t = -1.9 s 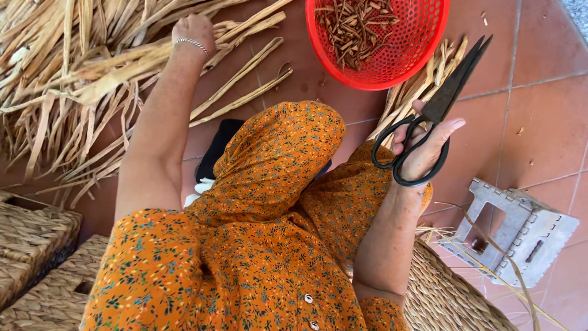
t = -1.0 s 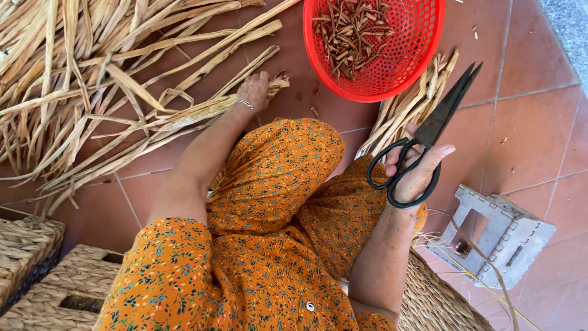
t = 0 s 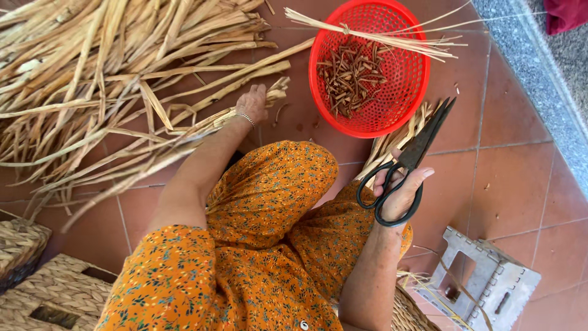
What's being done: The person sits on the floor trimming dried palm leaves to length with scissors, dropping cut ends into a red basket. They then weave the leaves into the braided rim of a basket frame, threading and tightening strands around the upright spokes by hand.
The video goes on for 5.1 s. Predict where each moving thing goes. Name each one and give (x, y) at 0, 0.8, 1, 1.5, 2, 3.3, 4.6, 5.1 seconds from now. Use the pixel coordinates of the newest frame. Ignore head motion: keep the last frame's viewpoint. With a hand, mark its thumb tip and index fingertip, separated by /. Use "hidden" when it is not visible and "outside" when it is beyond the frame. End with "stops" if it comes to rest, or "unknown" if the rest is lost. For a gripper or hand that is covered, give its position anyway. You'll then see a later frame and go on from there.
large black scissors: (409, 159) (388, 146) (395, 153) (411, 147) (401, 149) (445, 146) (510, 192) outside
handful of dried leaves: (193, 136) (297, 112) (317, 118) (345, 115) (339, 121) (354, 128) (427, 158) (466, 156)
left hand: (267, 110)/(265, 86) (370, 84)/(379, 66) (378, 110)/(385, 95) (412, 110)/(416, 96) (407, 116)/(413, 103) (419, 127)/(418, 101) (338, 153)/(348, 125) (232, 77)/(227, 70)
right hand: (433, 171)/(392, 152) (392, 170)/(385, 134) (396, 174)/(391, 141) (404, 166)/(408, 142) (386, 172)/(409, 147) (406, 151)/(433, 130) (502, 166)/(531, 147) outside

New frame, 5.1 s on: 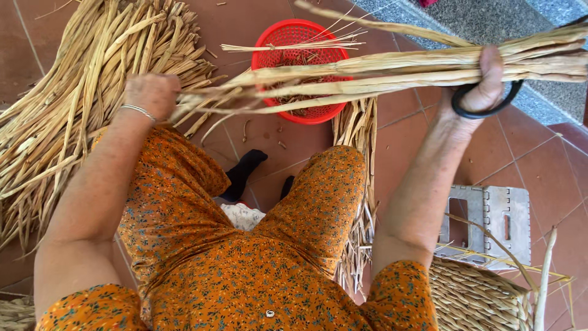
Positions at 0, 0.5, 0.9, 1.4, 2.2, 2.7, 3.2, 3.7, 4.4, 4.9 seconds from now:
large black scissors: (501, 92) (487, 93) (439, 154) (410, 164) (379, 146) (397, 143) (404, 148) (353, 114) (348, 90) (337, 99)
handful of dried leaves: (367, 75) (394, 57) (327, 133) (311, 96) (258, 74) (279, 95) (274, 109) (237, 84) (227, 80) (216, 76)
left hand: (182, 95)/(177, 91) (296, 160)/(306, 137) (280, 67)/(297, 67) (285, 7)/outside (300, 43)/(307, 44) (304, 103)/(309, 90) (295, 124)/(295, 115) (262, 84)/(262, 90) (253, 79)/(253, 84) (241, 67)/(244, 68)
right hand: (488, 53)/(496, 42) (480, 49)/(498, 40) (399, 165)/(427, 141) (378, 174)/(397, 156) (385, 150)/(373, 138) (404, 150)/(390, 134) (410, 157)/(394, 142) (366, 109)/(339, 117) (368, 91)/(333, 88) (336, 96)/(327, 101)

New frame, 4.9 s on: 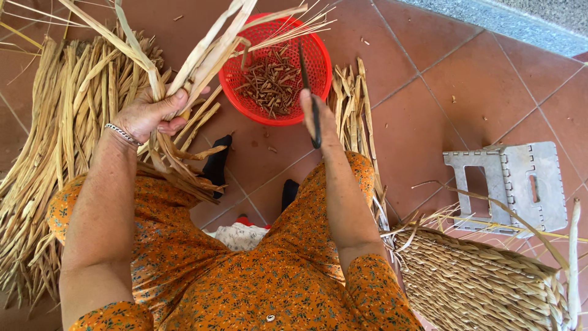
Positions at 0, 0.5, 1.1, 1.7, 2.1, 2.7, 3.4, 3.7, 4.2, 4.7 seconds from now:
large black scissors: (308, 94) (294, 93) (296, 119) (317, 107) (324, 95) (326, 92) (320, 89) (327, 107) (308, 109) (305, 99)
handful of dried leaves: (164, 110) (173, 117) (186, 95) (196, 102) (207, 116) (200, 120) (188, 120) (162, 101) (154, 101) (136, 96)
left hand: (185, 95)/(195, 92) (195, 111)/(218, 106) (217, 86)/(216, 73) (224, 87)/(215, 73) (238, 112)/(234, 87) (227, 114)/(224, 90) (218, 111)/(213, 91) (183, 85)/(177, 94) (176, 88)/(171, 101) (159, 92)/(155, 76)
right hand: (303, 93)/(300, 98) (279, 108)/(306, 99) (285, 124)/(300, 123) (322, 130)/(311, 100) (326, 115)/(329, 87) (333, 104)/(317, 96) (327, 93)/(309, 97) (345, 107)/(312, 111) (330, 105)/(294, 108) (309, 84)/(291, 105)

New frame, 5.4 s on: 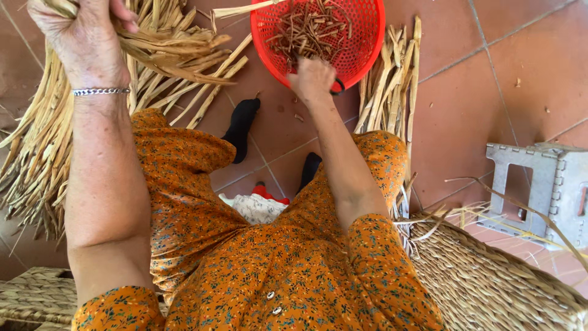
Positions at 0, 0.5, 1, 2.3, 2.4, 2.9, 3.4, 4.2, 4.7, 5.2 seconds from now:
handful of dried leaves: (115, 28) (280, 40) hidden (377, 114) hidden hidden hidden hidden hidden hidden
bunch of trimmed dried leaves: (388, 110) (388, 110) (388, 110) (376, 142) (378, 144) (377, 151) (369, 201) (320, 314) (323, 324) (327, 322)
tall basket with braided rim: (496, 280) (496, 280) (496, 280) (496, 280) (496, 280) (496, 280) (496, 280) (496, 280) (496, 280) outside
left hand: outside (306, 89)/(300, 49) (348, 97)/(352, 92) (399, 129)/(374, 134) (401, 123)/(384, 133) (363, 133)/(349, 122) (301, 72)/(307, 84) (330, 117)/(333, 124) unknown
right hand: (281, 76)/(294, 57) (244, 66)/(256, 32) unknown

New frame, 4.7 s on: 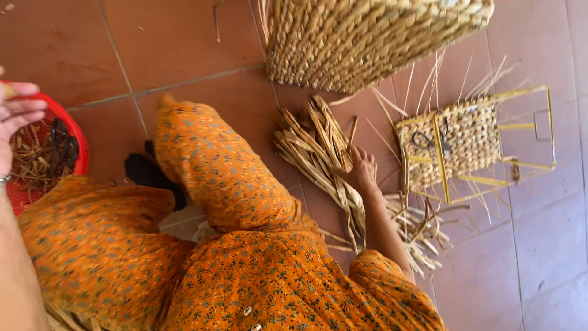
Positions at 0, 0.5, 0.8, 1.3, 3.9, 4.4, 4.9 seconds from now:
tall basket with braided rim: (367, 39) (363, 3) (369, 33) (361, 59) hidden (228, 59) (212, 51)
grey scissors with thin loop handles: (434, 140) (434, 140) (434, 140) hidden (436, 150) (429, 147) (421, 149)
right hand: (330, 169)/(350, 137) (342, 26)/outside (348, 73)/(380, 38) (431, 85)/(453, 73) (436, 132)/(435, 150) (423, 140)/(433, 144) (405, 148)/(435, 145)

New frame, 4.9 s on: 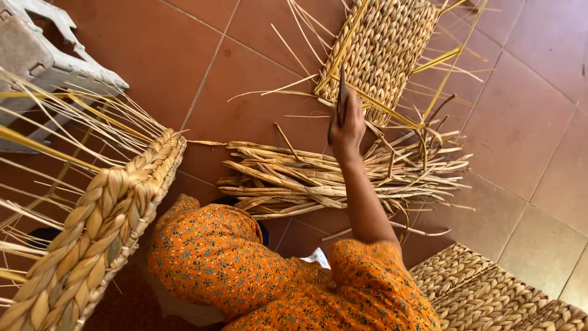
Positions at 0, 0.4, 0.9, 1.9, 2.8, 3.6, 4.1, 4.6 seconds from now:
tall basket with braided rim: (87, 230) (84, 236) (103, 233) (126, 227) (65, 221) (63, 227) (75, 217) (60, 232)
yellow wire frame with woven base: (388, 55) (388, 40) outside (110, 29) stops
grey scissors with thin loop handles: (342, 97) (336, 33) outside outside (138, 214) (130, 222) (139, 200) (142, 229)
left hand: (38, 285)/(30, 258) (39, 290)/(30, 263) (45, 306)/(31, 284) outside/(66, 325) (68, 303)/(48, 314) (64, 269)/(53, 283) (91, 310)/(83, 315) (102, 279)/(78, 287)
right hand: (330, 106)/(349, 81) (328, 43)/(352, 28) outside outside (166, 231)/(103, 206) (161, 232)/(92, 229) (155, 216)/(102, 191) (162, 243)/(105, 231)

